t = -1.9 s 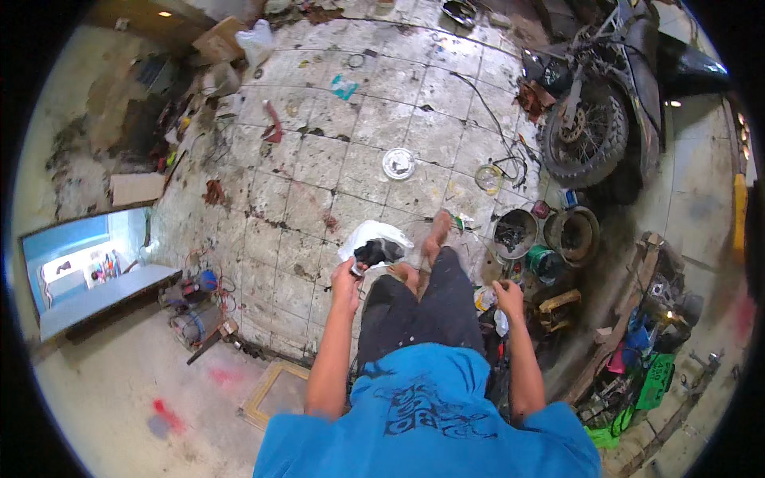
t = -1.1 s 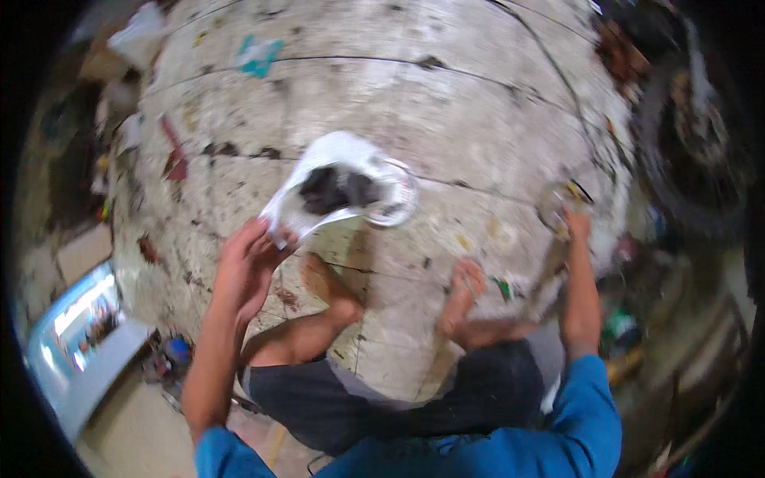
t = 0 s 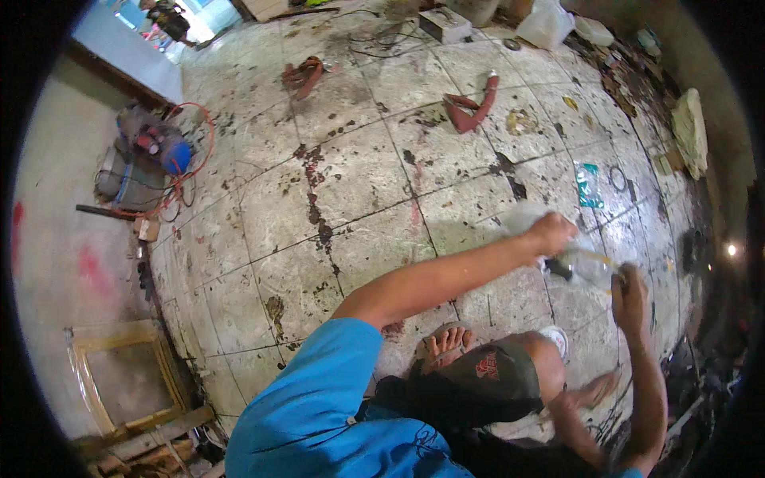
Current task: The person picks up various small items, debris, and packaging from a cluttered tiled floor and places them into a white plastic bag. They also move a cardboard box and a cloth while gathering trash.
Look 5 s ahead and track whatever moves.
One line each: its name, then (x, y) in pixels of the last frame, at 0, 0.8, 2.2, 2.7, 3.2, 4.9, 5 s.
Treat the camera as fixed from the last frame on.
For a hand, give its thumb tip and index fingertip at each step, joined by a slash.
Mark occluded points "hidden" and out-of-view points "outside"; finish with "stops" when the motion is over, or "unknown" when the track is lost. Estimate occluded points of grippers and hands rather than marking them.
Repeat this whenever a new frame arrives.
white plastic trash bag: (544, 237) (480, 210) (553, 184) (535, 201) (500, 180) (481, 186) (483, 185)
teal plastic packet: (588, 185) (588, 185) (513, 171) (531, 193) hidden hidden hidden
left hand: (571, 236)/(568, 237) (492, 223)/(487, 215) (511, 176)/(509, 171) (529, 169)/(526, 170) (532, 159)/(530, 161) (445, 167)/(444, 168) (447, 167)/(446, 167)
right hand: (619, 280)/(622, 270) (486, 241)/(488, 225) (522, 186)/(522, 172) (543, 212)/(533, 204) (528, 181)/(525, 174) (543, 267)/(547, 254) (542, 265)/(545, 253)

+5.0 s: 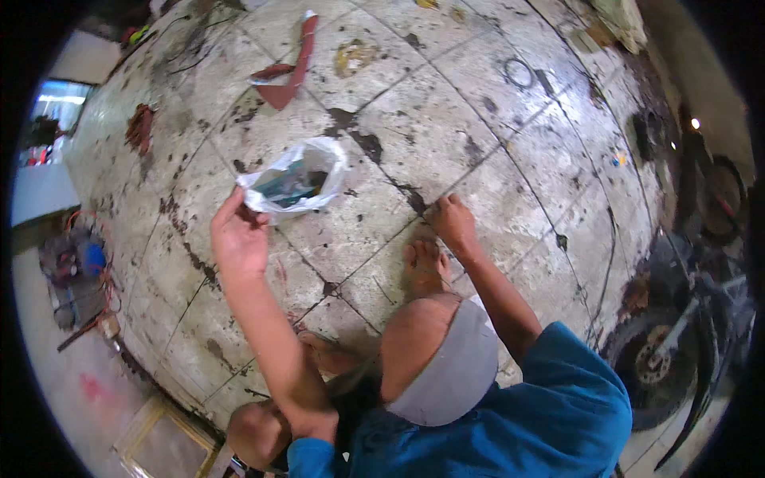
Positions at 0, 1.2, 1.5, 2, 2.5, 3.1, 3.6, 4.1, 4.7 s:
white plastic trash bag: (296, 178) (334, 153) (378, 138) (422, 131) (424, 132) (437, 134) (444, 138) (431, 154) (442, 151)
small yellow packet: (619, 159) (619, 159) (619, 159) (621, 156) (603, 126) (592, 116) (434, 141) (466, 155) (476, 157)
left hand: (238, 188)/(242, 184) (277, 139)/(284, 131) (328, 101)/(335, 100) (392, 103)/(389, 102) (396, 100)/(391, 100) (417, 115)/(412, 113) (418, 134)/(414, 126) (400, 144)/(400, 135) (422, 150)/(421, 141)
right hand: (441, 213)/(443, 198) (554, 192)/(557, 194) (578, 174)/(578, 180) (608, 158)/(614, 157) (603, 138)/(611, 123) (581, 125)/(583, 122) (427, 164)/(428, 145) (568, 179)/(568, 180) (474, 165)/(475, 155)

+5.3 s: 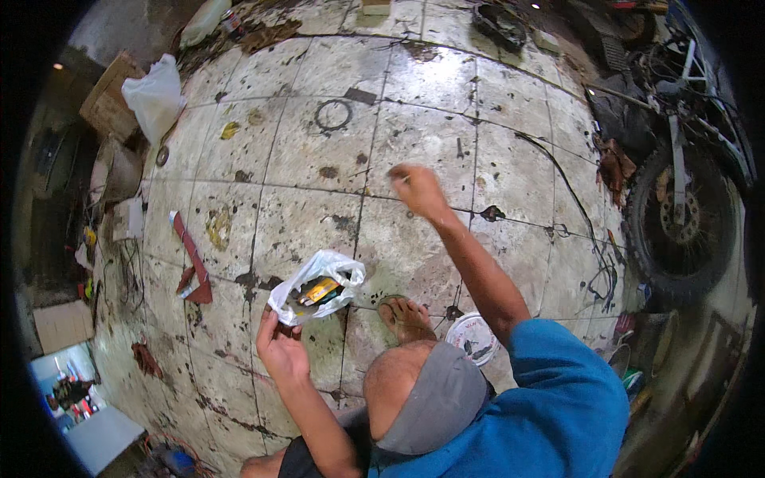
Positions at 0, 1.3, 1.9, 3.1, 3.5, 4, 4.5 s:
white plastic trash bag: (317, 287) (294, 278) (290, 260) (323, 273) stops
long black rubber strip: (567, 185) (567, 185) (578, 204) (271, 309) (258, 302) (326, 275) (254, 269)
left hand: (269, 315)/(270, 302) (236, 294)/(243, 286) (226, 287)/(232, 276) (183, 277)/(203, 275) (173, 281)/(199, 280) (344, 271)/(337, 259) (267, 265)/(257, 268)
right hand: (399, 184)/(396, 178) (535, 328)/(541, 330) (544, 276)/(546, 273) (304, 330)/(301, 318) (301, 330)/(289, 310) (349, 250)/(346, 250) (380, 297)/(368, 302)

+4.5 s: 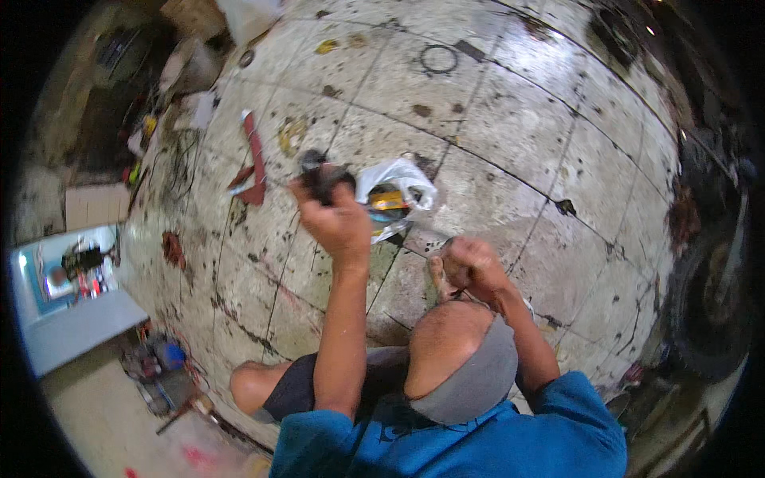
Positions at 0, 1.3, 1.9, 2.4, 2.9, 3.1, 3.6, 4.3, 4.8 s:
white plastic trash bag: (394, 196) (357, 216) (339, 215) (482, 217) (547, 259) (544, 256) (544, 262) stops
left hand: (346, 174)/(333, 176) (366, 217)/(367, 210) (327, 171)/(334, 162) (461, 159)/(463, 158) (533, 206)/(529, 203) (524, 213)/(519, 210) (526, 237)/(518, 234) (532, 240)/(523, 237) (530, 235)/(524, 233)
right hand: (447, 244)/(430, 248) (361, 235)/(355, 228) (400, 203)/(398, 187) (456, 366)/(466, 354) (571, 327)/(571, 326) (608, 326)/(612, 327) (631, 337)/(634, 333) (611, 303)/(612, 297) (596, 387)/(604, 381)

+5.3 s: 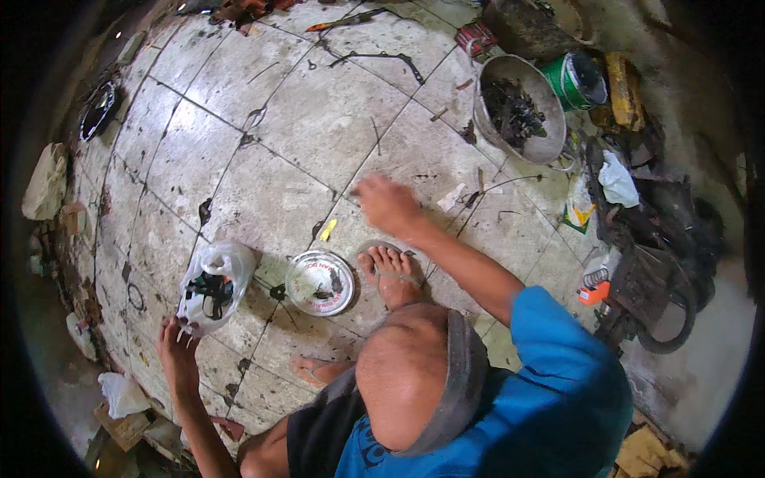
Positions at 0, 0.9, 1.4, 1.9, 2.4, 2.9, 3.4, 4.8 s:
white plastic trash bag: (216, 284) (221, 280) (215, 284) (198, 300) (197, 295) (201, 280) (216, 261) (238, 277)
green and yellow packaging: (578, 210) (578, 210) (578, 210) (578, 210) (578, 210) (530, 228) (527, 234) (385, 188)
left hand: (170, 321)/(175, 318) (177, 320)/(180, 316) (169, 325)/(174, 316) (148, 348)/(153, 332) (150, 337)/(152, 322) (156, 328)/(153, 308) (148, 309)/(156, 293) (215, 298)/(220, 294)
right hand: (373, 195)/(370, 189) (596, 27)/(607, 28) (407, 210)/(399, 203) (418, 238)/(418, 230) (558, 220)/(567, 217) (519, 235)/(525, 229) (520, 244)/(548, 205) (400, 202)/(392, 175)

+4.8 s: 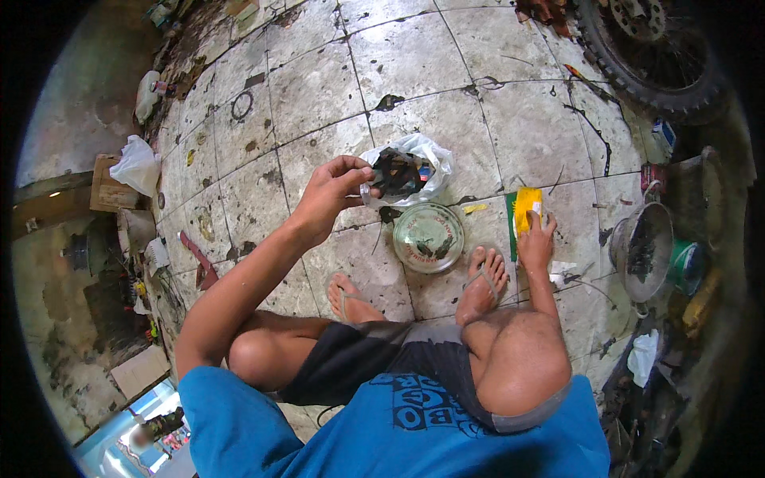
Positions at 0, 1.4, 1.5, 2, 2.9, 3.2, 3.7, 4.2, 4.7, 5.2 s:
white plastic trash bag: (406, 172) (393, 158) (433, 159) (588, 211) (615, 324) (605, 336) (608, 340) (610, 341) (601, 349) (596, 338)
green and yellow packaging: (525, 215) (409, 161) (454, 164) (593, 227) hidden hidden hidden hidden hidden hidden
yellow and white wrapper strip: (562, 269) (562, 269) (562, 269) (563, 292) (635, 337) hidden hidden hidden hidden hidden
left hand: (370, 168)/(372, 168) (329, 131)/(350, 121) (382, 96)/(407, 95) (571, 158)/(567, 153) (644, 295)/(637, 293) (625, 309)/(621, 301) (624, 311)/(620, 309) (619, 314)/(617, 312) (612, 330)/(610, 323) (615, 311)/(609, 305)
right hand: (524, 234)/(536, 211) (436, 183)/(432, 158) (495, 208)/(498, 191) (525, 312)/(543, 305) (609, 317)/(617, 316) (575, 293)/(578, 290) (644, 336)/(659, 332) (621, 368)/(627, 363) (560, 285)/(562, 280) (574, 408)/(571, 425)

